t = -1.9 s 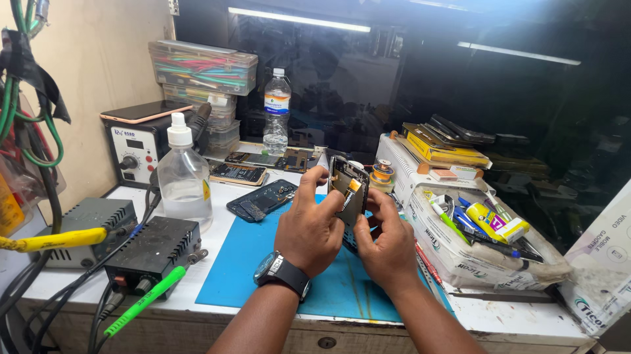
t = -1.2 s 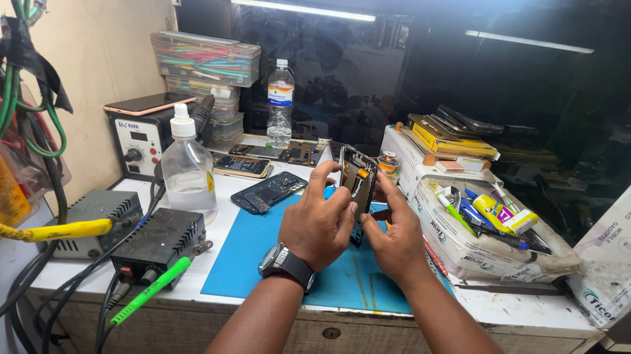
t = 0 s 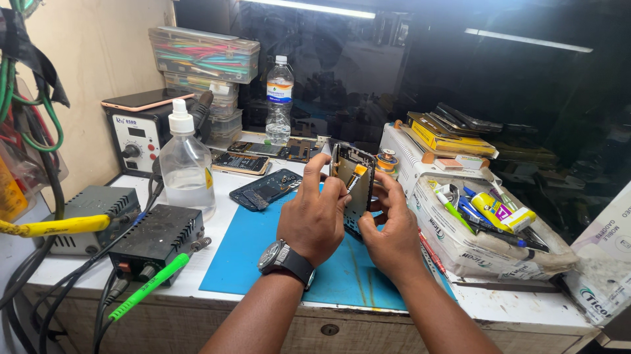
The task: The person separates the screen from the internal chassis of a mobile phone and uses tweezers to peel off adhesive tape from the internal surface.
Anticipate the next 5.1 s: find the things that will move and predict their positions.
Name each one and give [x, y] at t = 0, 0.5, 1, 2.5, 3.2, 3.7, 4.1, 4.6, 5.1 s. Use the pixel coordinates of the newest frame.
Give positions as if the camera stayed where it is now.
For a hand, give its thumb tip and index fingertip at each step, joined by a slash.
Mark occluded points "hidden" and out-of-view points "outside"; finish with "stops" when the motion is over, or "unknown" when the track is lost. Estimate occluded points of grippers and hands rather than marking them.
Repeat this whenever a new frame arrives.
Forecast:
black phone chassis with silver inner plate: [355, 190] [355, 191] [354, 197] [351, 187] [373, 186] [371, 183] [367, 186] [365, 190] [363, 196]
yellow-backed phone screen with flex cable: [332, 172] [329, 172] [341, 171] [329, 180] [339, 182] [327, 180] [325, 182] [334, 189] [329, 189]
left hand: [347, 195]/[340, 194] [338, 193]/[337, 183] [344, 193]/[338, 182] [333, 202]/[316, 174] [325, 203]/[328, 190] [309, 183]/[311, 164] [310, 180]/[303, 159] [324, 182]/[334, 182] [326, 187]/[317, 185]
right hand: [364, 215]/[376, 172] [365, 216]/[377, 171] [353, 227]/[368, 169] [360, 225]/[369, 172] [374, 203]/[376, 196] [380, 193]/[373, 184] [382, 196]/[369, 190] [379, 196]/[361, 194] [371, 204]/[367, 199]

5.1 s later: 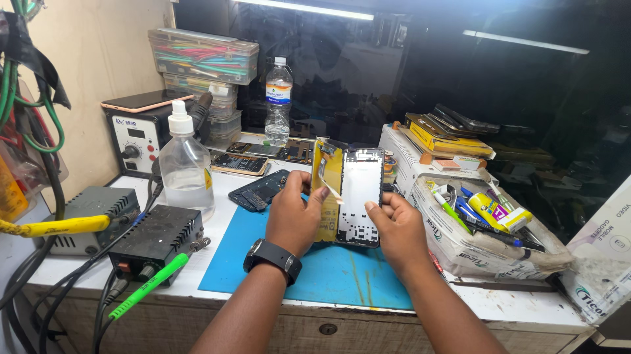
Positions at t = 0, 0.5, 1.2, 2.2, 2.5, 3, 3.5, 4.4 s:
black phone chassis with silver inner plate: [361, 197] [372, 203] [374, 203] [385, 203] [396, 193] [404, 192] [402, 194] [397, 194]
yellow-backed phone screen with flex cable: [327, 190] [337, 196] [344, 194] [349, 190] [321, 176] [300, 170] [307, 166] [323, 180]
left hand: [324, 188]/[315, 185] [334, 203]/[334, 191] [341, 204]/[343, 192] [330, 207]/[335, 193] [315, 191]/[317, 184] [299, 173]/[296, 166] [308, 177]/[298, 148] [314, 173]/[304, 164]
right hand: [369, 204]/[365, 200] [374, 197]/[372, 197] [378, 196]/[376, 197] [387, 195]/[382, 197] [400, 190]/[401, 197] [407, 187]/[408, 195] [406, 187]/[405, 192] [401, 188]/[398, 191]

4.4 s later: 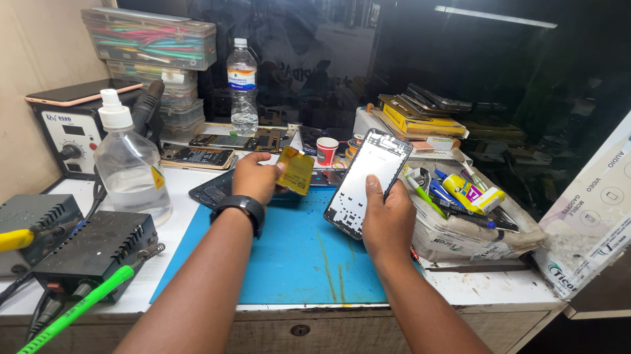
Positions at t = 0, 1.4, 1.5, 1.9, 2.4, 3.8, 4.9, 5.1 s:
black phone chassis with silver inner plate: [368, 183] [362, 185] [361, 186] [351, 188] [327, 193] [323, 196] stops
yellow-backed phone screen with flex cable: [293, 171] [301, 171] [300, 172] [291, 168] [277, 163] stops
left hand: [282, 165]/[272, 156] [288, 172]/[283, 166] [285, 171]/[282, 163] [321, 170]/[320, 162] [316, 176]/[306, 174] [317, 179]/[309, 176] [315, 179]/[303, 182] [314, 177]/[302, 177]
right hand: [371, 176]/[369, 180] [366, 178]/[364, 186] [365, 178]/[364, 185] [358, 177]/[348, 180] [333, 190]/[334, 185] [321, 140]/[326, 142] [300, 146]/[305, 148] [287, 131]/[298, 131]

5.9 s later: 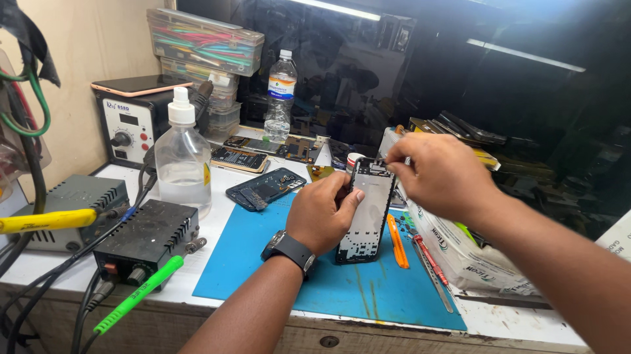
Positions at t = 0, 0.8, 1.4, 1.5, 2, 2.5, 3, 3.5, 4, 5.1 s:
right hand: [392, 167]/[393, 165] [416, 168]/[409, 162] [375, 165]/[374, 148] [370, 169]/[370, 152] [364, 162]/[369, 160] [369, 162]/[372, 161] [373, 162]/[376, 162] [378, 155]/[379, 154] [420, 167]/[427, 169] [382, 187]/[377, 161]

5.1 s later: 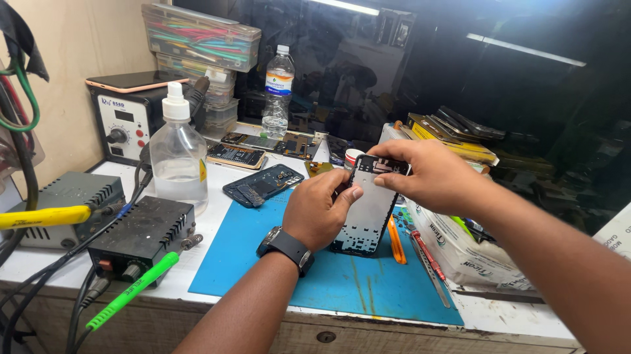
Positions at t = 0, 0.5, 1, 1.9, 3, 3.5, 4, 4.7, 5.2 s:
black phone chassis with silver inner plate: [370, 205] [373, 167] [342, 193] [325, 253] [325, 253] [325, 253] [325, 253] [325, 253] [337, 260]
metal tweezers: [430, 272] [430, 272] hidden hidden hidden hidden hidden hidden [433, 254]
left hand: [360, 187]/[352, 185] [330, 159]/[304, 152] [323, 167]/[313, 151] [319, 211]/[309, 209] [335, 127]/[336, 122] [317, 136]/[320, 119] [333, 192]/[328, 192] [316, 223]/[315, 212] [333, 231]/[324, 210]
right hand: [379, 183]/[375, 157] [410, 174]/[404, 167] [367, 229]/[364, 219] [393, 239]/[389, 231] [393, 249]/[392, 239] [376, 265]/[377, 256] [391, 248]/[386, 240] [422, 284]/[426, 267] [427, 250]/[417, 214]

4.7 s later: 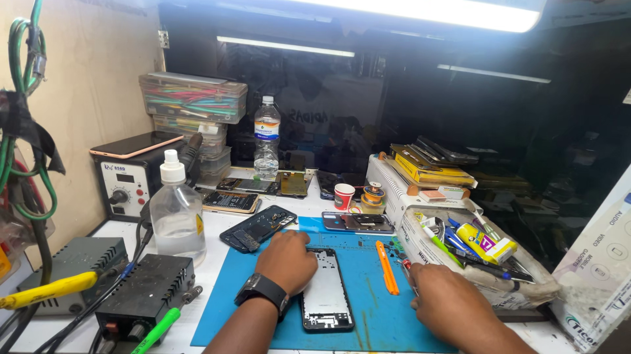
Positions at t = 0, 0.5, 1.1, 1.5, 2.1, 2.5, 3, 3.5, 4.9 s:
black phone chassis with silver inner plate: [324, 288] [331, 290] [332, 279] [329, 286] [326, 277] [321, 274] [321, 273] [321, 272] [322, 280]
metal tweezers: hidden [419, 275] [400, 240] [418, 286] [411, 297] [402, 296] [396, 297] [396, 298] [413, 290]
left hand: [307, 254]/[306, 243] [323, 261]/[313, 241] [328, 247]/[325, 211] [321, 256]/[315, 224] [318, 260]/[296, 220] [306, 251]/[294, 223] [307, 251]/[296, 222] [306, 252]/[296, 223] [313, 250]/[302, 236]
right hand: [415, 306]/[417, 288] [414, 271]/[402, 236] [387, 242]/[378, 228] [397, 282]/[386, 278] [381, 302]/[384, 302] [375, 305]/[378, 302] [371, 305]/[374, 300] [371, 304]/[371, 301] [385, 291]/[386, 283]

